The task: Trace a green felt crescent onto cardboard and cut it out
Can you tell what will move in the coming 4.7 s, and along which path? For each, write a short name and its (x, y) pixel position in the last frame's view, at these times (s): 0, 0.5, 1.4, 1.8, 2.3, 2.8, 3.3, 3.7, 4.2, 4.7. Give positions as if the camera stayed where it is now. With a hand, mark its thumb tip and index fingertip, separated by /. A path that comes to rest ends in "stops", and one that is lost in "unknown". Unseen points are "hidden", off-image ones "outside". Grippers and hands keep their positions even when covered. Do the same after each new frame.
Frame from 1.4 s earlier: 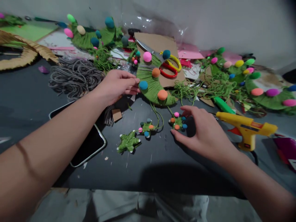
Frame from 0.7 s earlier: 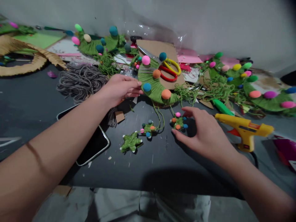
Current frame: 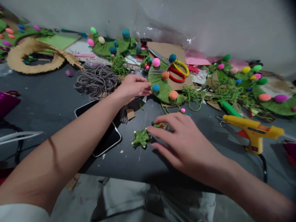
larger green yarn star with pom-poms: (142, 138) (137, 140) (169, 104) (168, 103) (190, 117) (199, 102) (146, 113) (146, 142) (145, 155) (144, 156)
left hand: (151, 85)/(150, 85) (150, 86)/(150, 85) (154, 110)/(158, 104) (162, 110)/(157, 113) (143, 82)/(141, 85) (151, 79)/(144, 88) (144, 82)/(143, 87) (148, 84)/(146, 88) (148, 86)/(145, 89) (149, 86)/(144, 90)
right hand: (156, 141)/(149, 132) (141, 141)/(134, 134) (164, 112)/(168, 93) (164, 110)/(167, 93) (184, 127)/(198, 110) (181, 116)/(207, 90) (126, 124)/(155, 98) (134, 148)/(150, 138) (129, 157)/(145, 145) (159, 140)/(167, 118)

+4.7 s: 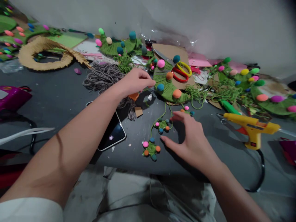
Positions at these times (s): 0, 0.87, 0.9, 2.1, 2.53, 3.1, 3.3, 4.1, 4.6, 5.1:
green yarn star with pom-poms: (163, 125) (177, 129) (177, 129) (178, 129) (175, 133) (175, 134) (175, 134) (176, 141) stops
left hand: (155, 84)/(150, 88) (155, 86)/(152, 89) (155, 87)/(152, 90) (175, 84)/(158, 92) (131, 32)/(129, 47) (151, 78)/(146, 82) (149, 81)/(144, 82) (151, 73)/(143, 79) (149, 74)/(143, 78) (147, 76)/(145, 78)
right hand: (165, 135)/(172, 114) (178, 136)/(176, 116) (178, 136)/(177, 115) (184, 138)/(175, 115) (183, 138)/(171, 112) (183, 140)/(183, 122) (173, 146)/(180, 134) (181, 147)/(179, 140) (175, 151)/(178, 132) (154, 156)/(150, 140)

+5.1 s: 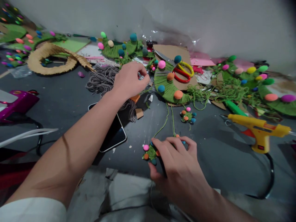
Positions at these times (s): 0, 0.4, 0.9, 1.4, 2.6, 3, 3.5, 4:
larger green yarn star with pom-poms: (152, 153) (155, 158) (157, 163) stops
left hand: (147, 77)/(145, 79) (147, 79)/(147, 80) (147, 80)/(146, 80) (147, 80)/(146, 81) (148, 81)/(146, 83) (148, 81)/(146, 83) (152, 85)/(151, 83) (151, 83)/(152, 82)
right hand: (154, 159)/(150, 142) (155, 164)/(154, 146) (159, 169)/(156, 153) (159, 173)/(156, 152) (190, 127)/(190, 109) (188, 128)/(188, 110) (206, 119)/(201, 120) (194, 123)/(194, 128)

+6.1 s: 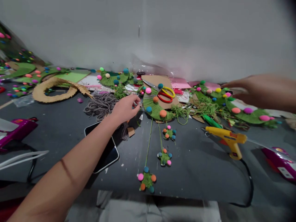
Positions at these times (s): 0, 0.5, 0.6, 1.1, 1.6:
yellow hot glue gun: (229, 138) (229, 138) (229, 138) (230, 137) (225, 117)
right hand: (242, 79)/(243, 100) (203, 102)/(213, 113) (199, 115)/(206, 122) (232, 154)/(236, 151) (210, 123)/(210, 128)

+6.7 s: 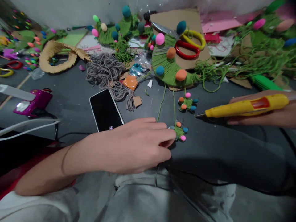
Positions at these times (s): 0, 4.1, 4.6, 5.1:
yellow hot glue gun: (250, 107) outside outside outside
left hand: (162, 153)/(154, 159) (153, 86)/(154, 87) stops
right hand: (233, 123)/(225, 110) (286, 112)/outside unknown

